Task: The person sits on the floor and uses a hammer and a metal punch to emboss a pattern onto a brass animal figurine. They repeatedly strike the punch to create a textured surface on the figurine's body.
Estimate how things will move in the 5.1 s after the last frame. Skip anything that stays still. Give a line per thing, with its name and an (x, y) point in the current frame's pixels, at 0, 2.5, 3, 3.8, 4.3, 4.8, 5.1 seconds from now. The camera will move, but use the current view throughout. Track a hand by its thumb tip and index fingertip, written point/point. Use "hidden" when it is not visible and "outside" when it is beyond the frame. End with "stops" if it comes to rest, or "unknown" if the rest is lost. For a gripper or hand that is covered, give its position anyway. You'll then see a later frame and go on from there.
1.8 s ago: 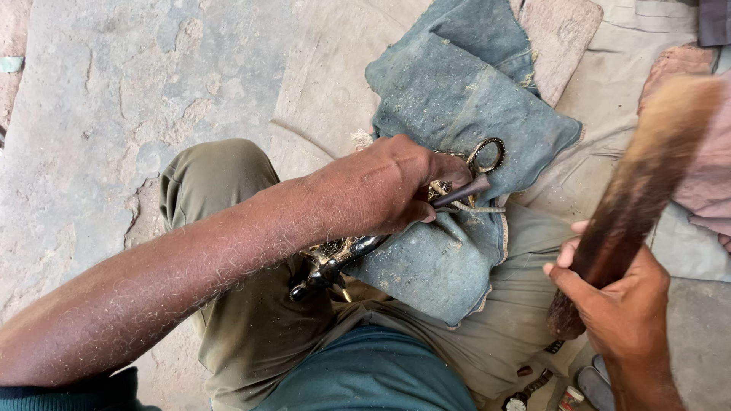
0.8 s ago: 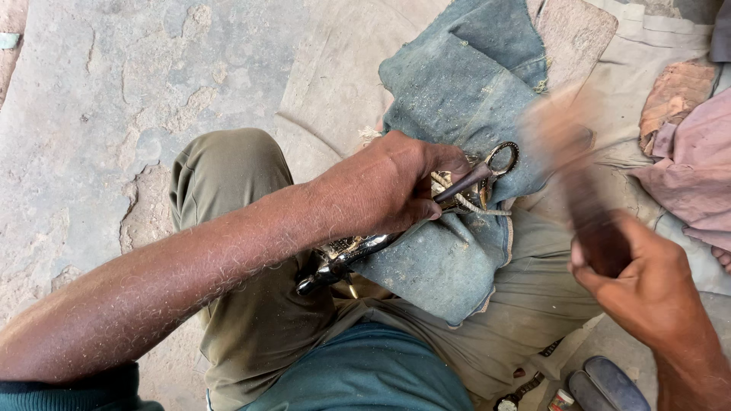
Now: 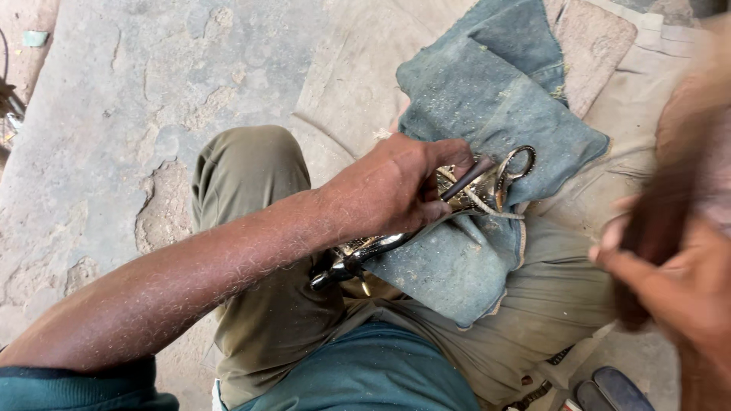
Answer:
wooden mallet stick: (668, 188) (549, 171) (582, 263) (678, 249) (628, 184) (587, 227) (632, 197)
dark metal punch: (465, 180) hidden (352, 224) (434, 178) (450, 186) stops
left hand: (450, 211)/(467, 175) (299, 277)/(314, 237) (334, 245)/(355, 203) (409, 209)/(434, 168) (422, 212)/(452, 172) (421, 220)/(453, 164) (418, 214)/(453, 172)
right hand: (586, 247)/(610, 210) (470, 211)/(483, 194) (476, 245)/(497, 244) (544, 317)/(579, 285) (592, 286)/(595, 250) (603, 305)/(613, 273) (591, 301)/(598, 257)

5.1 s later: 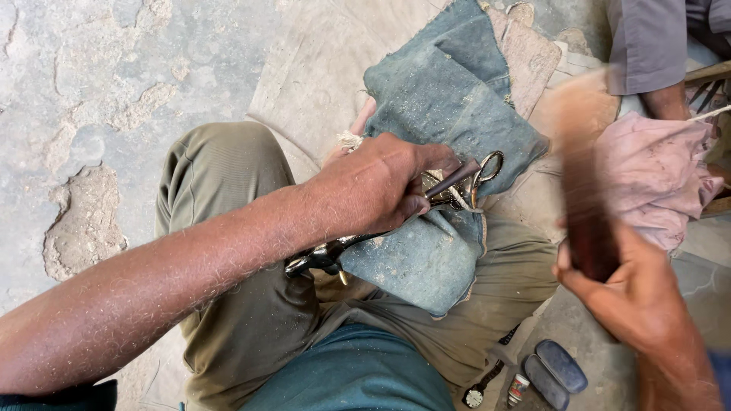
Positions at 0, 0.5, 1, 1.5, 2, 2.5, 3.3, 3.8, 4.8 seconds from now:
wooden mallet stick: (586, 183) (549, 207) (615, 180) (543, 214) (545, 212) (549, 219) (609, 204) (529, 235) (549, 225)
dark metal punch: (450, 180) (447, 185) (446, 191) (443, 196) (435, 196) (432, 204) (418, 208) (406, 214) (397, 215)
left hand: (419, 204)/(451, 162) (414, 211)/(456, 167) (416, 209)/(456, 168) (411, 214)/(449, 176) (404, 218)/(445, 176) (405, 222)/(442, 190) (391, 228)/(426, 192) (383, 226)/(420, 196) (377, 231)/(412, 203)
right hand: (560, 273)/(563, 234) (564, 267)/(576, 244) (564, 275)/(572, 241) (565, 281)/(572, 249) (568, 278)/(570, 245) (558, 277)/(572, 256) (554, 271)/(567, 240) (560, 275)/(572, 247) (550, 275)/(565, 255)

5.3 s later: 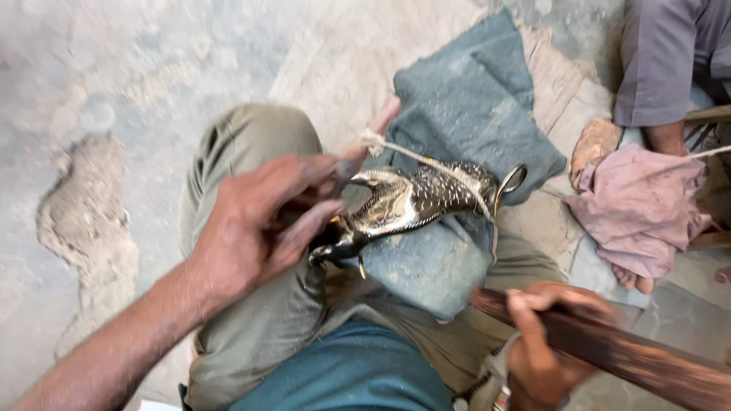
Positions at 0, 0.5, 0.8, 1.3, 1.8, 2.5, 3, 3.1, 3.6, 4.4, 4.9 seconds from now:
wooden mallet stick: (611, 348) (616, 365) (643, 291) (622, 300) (535, 275) (622, 234) (578, 202) (575, 198) (609, 202) (554, 196) (574, 185)
dark metal punch: (340, 179) (439, 195) (519, 208) (530, 204) (532, 219) (517, 180) (517, 173) (512, 170) (509, 170) (499, 165) (498, 164)
left hand: (341, 213)/(347, 169) (432, 214)/(450, 192) (494, 224)/(522, 201) (506, 216)/(543, 199) (510, 211)/(551, 204) (493, 201)/(525, 168) (492, 197)/(516, 169) (491, 197)/(514, 169) (485, 193)/(511, 169) (479, 195)/(499, 167) (482, 197)/(497, 170)
right hand: (516, 299)/(557, 295) (498, 294)/(526, 293) (557, 315)/(591, 290) (535, 319)/(565, 300) (523, 323)/(536, 309) (560, 274)/(584, 254) (568, 261)/(572, 237) (562, 259)/(568, 234) (560, 260)/(565, 232) (562, 251)/(568, 224) (568, 251)/(576, 227)

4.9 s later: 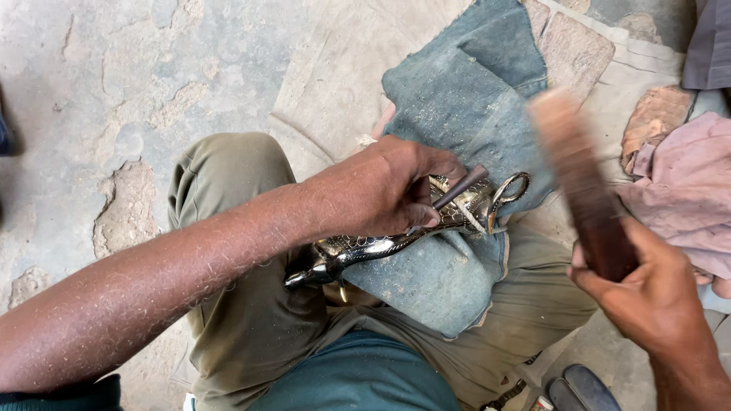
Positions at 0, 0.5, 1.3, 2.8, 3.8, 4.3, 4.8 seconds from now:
wooden mallet stick: (585, 192) (634, 181) (564, 188) (667, 155) (686, 173) (706, 242) (618, 353)
dark metal punch: (458, 187) (456, 195) (440, 188) (409, 199) (394, 213) (395, 219) (283, 186)
left hand: (441, 226)/(458, 194) (431, 229)/(457, 197) (418, 220)/(449, 173) (394, 235)/(418, 191) (383, 244)/(404, 201) (378, 247)/(402, 206) (292, 231)/(292, 181)
right hand: (578, 272)/(587, 243) (581, 269)/(592, 235) (584, 269)/(589, 236) (595, 262)/(606, 225) (617, 260)/(636, 226) (619, 277)/(641, 257) (514, 318)/(554, 307)

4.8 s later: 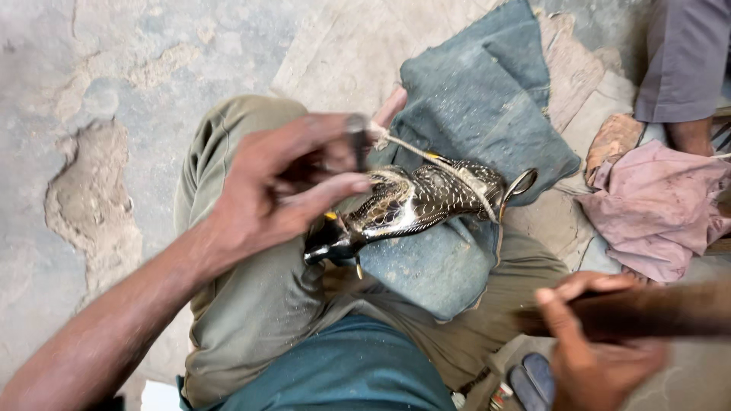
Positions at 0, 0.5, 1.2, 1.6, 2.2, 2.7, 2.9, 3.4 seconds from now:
wooden mallet stick: (640, 314) (596, 365) (612, 327) (533, 297) (556, 295) (512, 287) (514, 293) (526, 301)
dark metal punch: (359, 146) (361, 207) (532, 219) (525, 236) (537, 243) (524, 257) (528, 264) (520, 258)
left hand: (361, 192)/(369, 141) (342, 227)/(356, 199) (503, 231)/(544, 212) (518, 221)/(534, 226) (519, 221)/(543, 222) (522, 232)/(527, 238) (518, 229)/(542, 242) (513, 236)/(536, 243)
right hand: (542, 289)/(583, 277) (477, 294)/(498, 290) (508, 334)/(534, 317) (499, 327)/(515, 318) (495, 324)/(508, 320) (477, 328)/(489, 327) (481, 327)/(496, 327) (489, 334)/(510, 332)

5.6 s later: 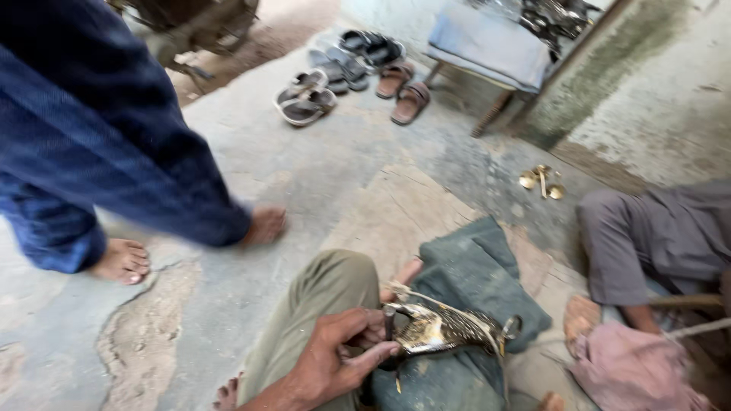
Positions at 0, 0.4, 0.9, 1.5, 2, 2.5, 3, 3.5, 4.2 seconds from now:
wooden mallet stick: (551, 403) outside outside outside outside outside outside outside outside
dark metal punch: (388, 328) (402, 334) (385, 328) (415, 327) (488, 332) (502, 354) (503, 368) (494, 366) (488, 364)
left hand: (392, 351)/(387, 323) (403, 362)/(403, 330) (388, 351)/(383, 330) (408, 341)/(414, 324) (472, 344)/(495, 326) (485, 348)/(515, 348) (486, 343)/(509, 355) (476, 344)/(503, 357) (462, 351)/(493, 356)
right hand: (484, 369)/(484, 367) (498, 395)/(498, 390) unknown

